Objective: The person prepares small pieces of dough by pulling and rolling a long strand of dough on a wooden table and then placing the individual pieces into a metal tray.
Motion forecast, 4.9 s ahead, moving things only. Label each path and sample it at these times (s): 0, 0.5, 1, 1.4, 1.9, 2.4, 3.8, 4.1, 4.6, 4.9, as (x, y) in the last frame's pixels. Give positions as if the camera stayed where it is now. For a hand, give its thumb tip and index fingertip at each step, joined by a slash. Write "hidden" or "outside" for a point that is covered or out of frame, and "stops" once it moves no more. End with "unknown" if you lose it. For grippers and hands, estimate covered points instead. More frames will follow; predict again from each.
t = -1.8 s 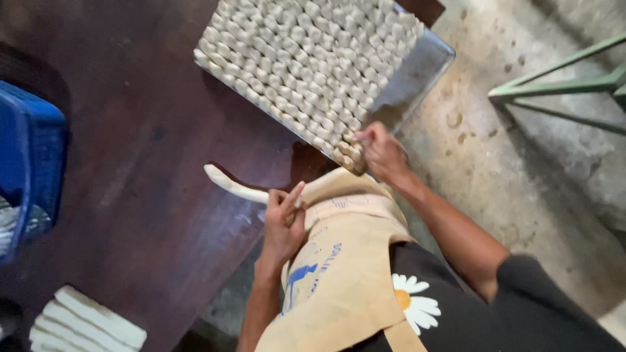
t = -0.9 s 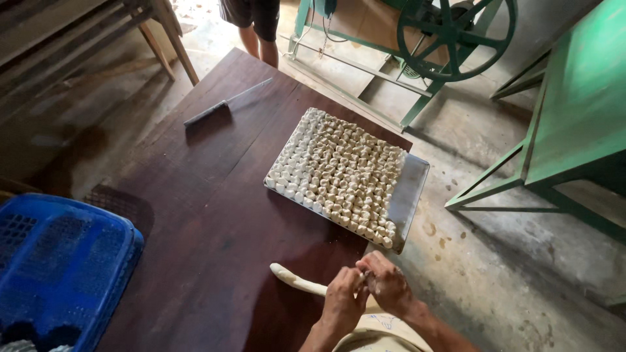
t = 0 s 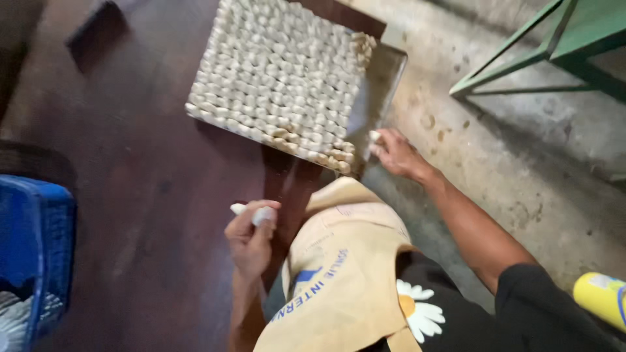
short rolled dough strand: (254, 213) (272, 205) (269, 223) (256, 231) (259, 237) (284, 212) (275, 212) (264, 220) (268, 243) (271, 264)
left hand: (276, 221)/(280, 222) (320, 205)/(322, 182) (312, 204)/(315, 199) (304, 219)/(301, 224) (290, 227)/(296, 230) (320, 192)/(318, 195) (309, 198)/(313, 187) (309, 209)/(310, 199) (302, 217)/(301, 216) (319, 264)/(320, 269)
right hand: (366, 151)/(373, 142) (342, 138)/(351, 134) (315, 181)/(313, 183) (304, 201)/(314, 209) (356, 139)/(378, 142) (356, 136)/(354, 137) (309, 175)/(312, 176) (309, 187)/(317, 193) (300, 189)/(310, 197) (367, 152)/(366, 141)

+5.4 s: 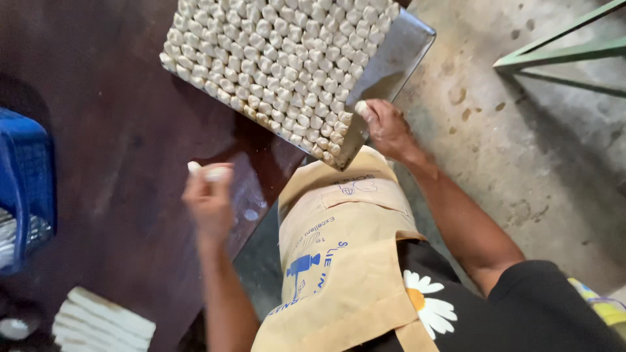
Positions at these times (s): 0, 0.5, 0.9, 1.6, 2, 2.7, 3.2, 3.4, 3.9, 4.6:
short rolled dough strand: (207, 172) (236, 180) (230, 184) (258, 236) (203, 187) (252, 177) (258, 197) (261, 208) (250, 168) (283, 169)
left hand: (223, 171)/(228, 170) (286, 183)/(275, 156) (277, 187)/(274, 183) (269, 245)/(276, 237) (229, 187)/(228, 177) (293, 175)/(291, 163) (295, 195)/(296, 187) (285, 223)/(290, 226) (256, 176)/(264, 160) (282, 182)/(288, 176)
right hand: (363, 107)/(361, 107) (345, 105)/(358, 101) (268, 177)/(270, 178) (357, 138)/(371, 126) (361, 97)/(361, 97) (290, 157)/(291, 156) (289, 169)/(302, 178) (330, 135)/(357, 131) (356, 89)/(362, 89) (278, 167)/(285, 166)

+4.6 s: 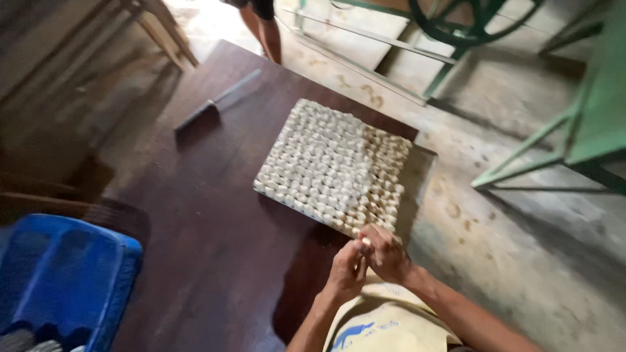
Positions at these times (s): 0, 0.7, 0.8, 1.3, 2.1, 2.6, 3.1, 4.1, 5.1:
short rolled dough strand: (364, 242) (373, 241) (354, 239) (382, 234) (400, 245) (396, 238) (398, 226) (403, 224) hidden
left hand: (364, 255)/(370, 247) (379, 240)/(381, 236) (357, 239)/(361, 226) (388, 240)/(353, 207) (419, 256)/(427, 251) (403, 240)/(391, 217) (407, 227)/(396, 200) (415, 234)/(404, 214) (451, 241)/(460, 232)
right hand: (362, 239)/(364, 242) (411, 198)/(418, 195) (409, 189)/(406, 189) (405, 183)/(409, 185) (421, 197)/(438, 198) (399, 174)/(405, 170) (400, 218)/(400, 223) (406, 166)/(410, 161) (421, 176)/(440, 177)

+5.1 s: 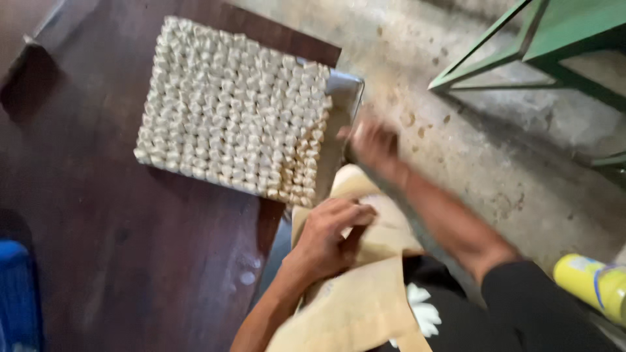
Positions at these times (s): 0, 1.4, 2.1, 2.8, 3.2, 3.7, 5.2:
short rolled dough strand: hidden hidden (321, 191) (313, 221) (322, 254) (333, 297) hidden
left hand: (354, 223)/(362, 216) (338, 196)/(332, 180) (339, 189)/(333, 181) (320, 222)/(283, 193) (328, 265)/(326, 257) (336, 294)/(333, 285) (312, 261)/(309, 266)
right hand: (334, 129)/(359, 125) (333, 175)/(342, 179) (348, 85)/(346, 91) (325, 198)/(316, 198) (316, 255)/(321, 255) (327, 224)/(344, 218) (298, 270)/(305, 262)

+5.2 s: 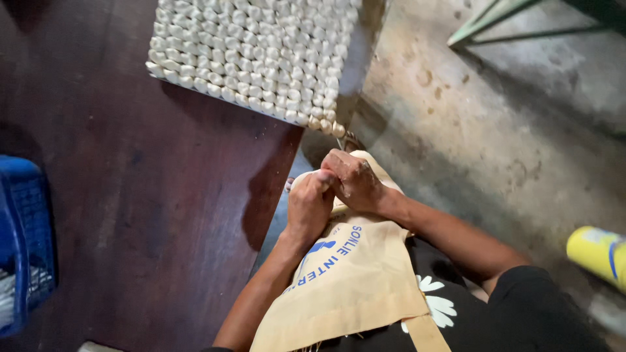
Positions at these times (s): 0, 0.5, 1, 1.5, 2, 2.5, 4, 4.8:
short rolled dough strand: hidden hidden outside (314, 192) hidden hidden hidden hidden
long dough strip: hidden (144, 321) (144, 321) (144, 321) (144, 321) outside (224, 224) (226, 231)
left hand: (332, 180)/(328, 184) (354, 165)/(351, 162) outside/(284, 351) (319, 195)/(307, 196) (107, 310)/(92, 321) outside (259, 181)/(249, 170) (249, 220)/(223, 215)
right hand: (321, 173)/(326, 172) (337, 136)/(353, 147) (242, 189)/(248, 192) (356, 107)/(349, 103) (247, 200)/(253, 209) (221, 312)/(196, 295) (252, 167)/(240, 165) (249, 212)/(228, 192)

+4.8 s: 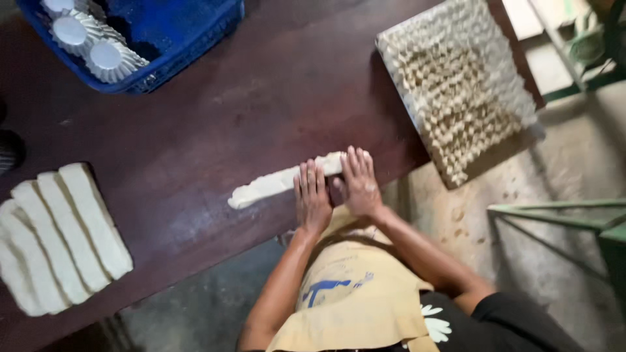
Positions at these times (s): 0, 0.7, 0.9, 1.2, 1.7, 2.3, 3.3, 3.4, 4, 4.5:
long dough strip: (291, 178) (301, 157) (300, 174) (293, 139) (310, 166) (283, 162) (330, 148) (361, 154) (350, 149) (334, 152)
left hand: (328, 184)/(321, 162) (326, 160)/(295, 137) (313, 191)/(291, 169) (269, 128)/(237, 109) (269, 196)/(244, 186) (223, 203)/(198, 191) (258, 151)/(250, 144) (337, 180)/(323, 152) (456, 167)/(455, 157) (425, 182)/(429, 172)
right hand: (334, 179)/(342, 151) (334, 148)/(332, 112) (330, 180)/(339, 146) (293, 113)/(301, 80) (330, 177)/(321, 143) (310, 158)/(315, 125) (435, 139)/(428, 142) (465, 158)/(448, 156) (456, 158)/(449, 153) (434, 162)/(432, 163)

